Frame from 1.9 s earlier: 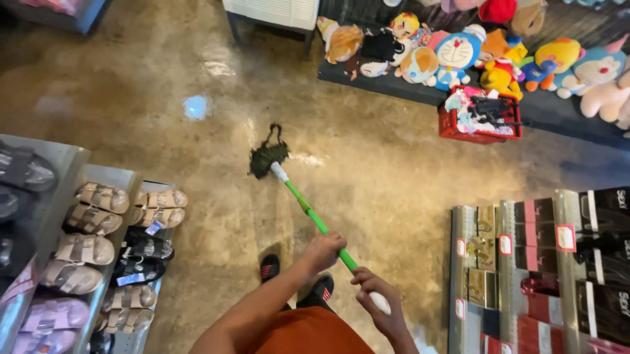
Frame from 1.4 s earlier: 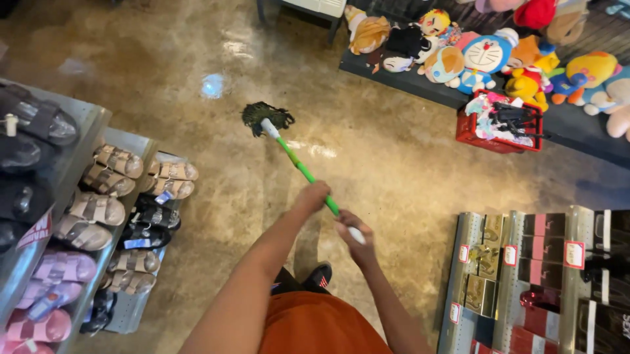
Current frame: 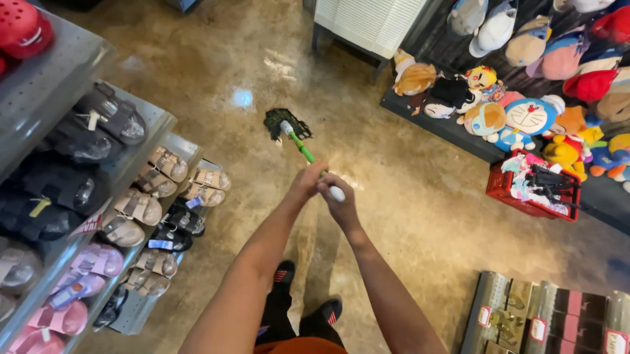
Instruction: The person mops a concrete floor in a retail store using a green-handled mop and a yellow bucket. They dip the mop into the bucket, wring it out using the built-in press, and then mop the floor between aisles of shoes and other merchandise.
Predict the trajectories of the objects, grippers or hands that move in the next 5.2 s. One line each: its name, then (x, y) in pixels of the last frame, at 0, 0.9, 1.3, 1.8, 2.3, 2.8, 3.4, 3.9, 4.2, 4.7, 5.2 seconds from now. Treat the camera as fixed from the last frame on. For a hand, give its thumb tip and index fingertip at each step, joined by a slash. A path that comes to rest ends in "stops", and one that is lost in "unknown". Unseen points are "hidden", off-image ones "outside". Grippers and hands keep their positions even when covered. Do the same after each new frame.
green-handled mop: (302, 148) (293, 214) (323, 298) (293, 272) (318, 348) (289, 331) outside outside (361, 327) outside (420, 302)
left hand: (328, 176)/(326, 171) (322, 249)/(321, 244) (375, 342)/(366, 339) (337, 297)/(332, 292) outside outside outside outside (364, 336)/(364, 336) outside (401, 339)/(403, 338)
right hand: (320, 187)/(322, 185) (322, 291)/(326, 284) outside (337, 344)/(344, 339) outside outside outside outside outside outside outside

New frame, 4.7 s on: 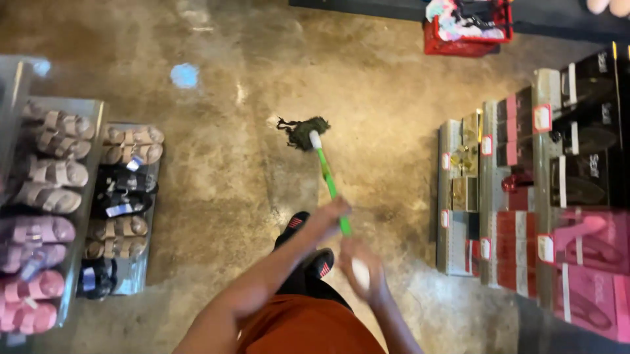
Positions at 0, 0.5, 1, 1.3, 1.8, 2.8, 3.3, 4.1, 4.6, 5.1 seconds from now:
green-handled mop: (328, 177) (325, 135) (332, 114) (342, 133) (366, 125) (328, 130) (371, 196) (409, 145) (428, 151) (445, 132)
left hand: (345, 214)/(346, 213) (336, 185)/(337, 184) (340, 164)/(341, 164) (352, 187)/(352, 186) (382, 180)/(384, 176) (344, 177)/(346, 175) (368, 252)/(371, 252) (387, 199)/(389, 199) (404, 206)/(409, 209) (412, 184)/(415, 185)
right hand: (337, 260)/(342, 257) (330, 215)/(336, 212) (334, 180)/(338, 174) (343, 213)/(349, 205) (398, 196)/(400, 189) (347, 196)/(352, 194) (364, 291)/(370, 293) (381, 215)/(389, 217) (404, 222)/(409, 226) (415, 188)/(422, 190)

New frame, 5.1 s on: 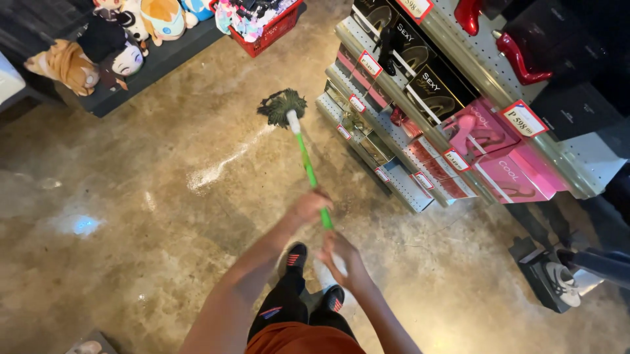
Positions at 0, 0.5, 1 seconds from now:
green-handled mop: (307, 164) (319, 168) (409, 231)
left hand: (326, 212)/(329, 211) (333, 217)/(335, 215) (431, 281)/(437, 282)
right hand: (319, 256)/(325, 254) (331, 261)/(335, 261) (477, 349)/(478, 346)

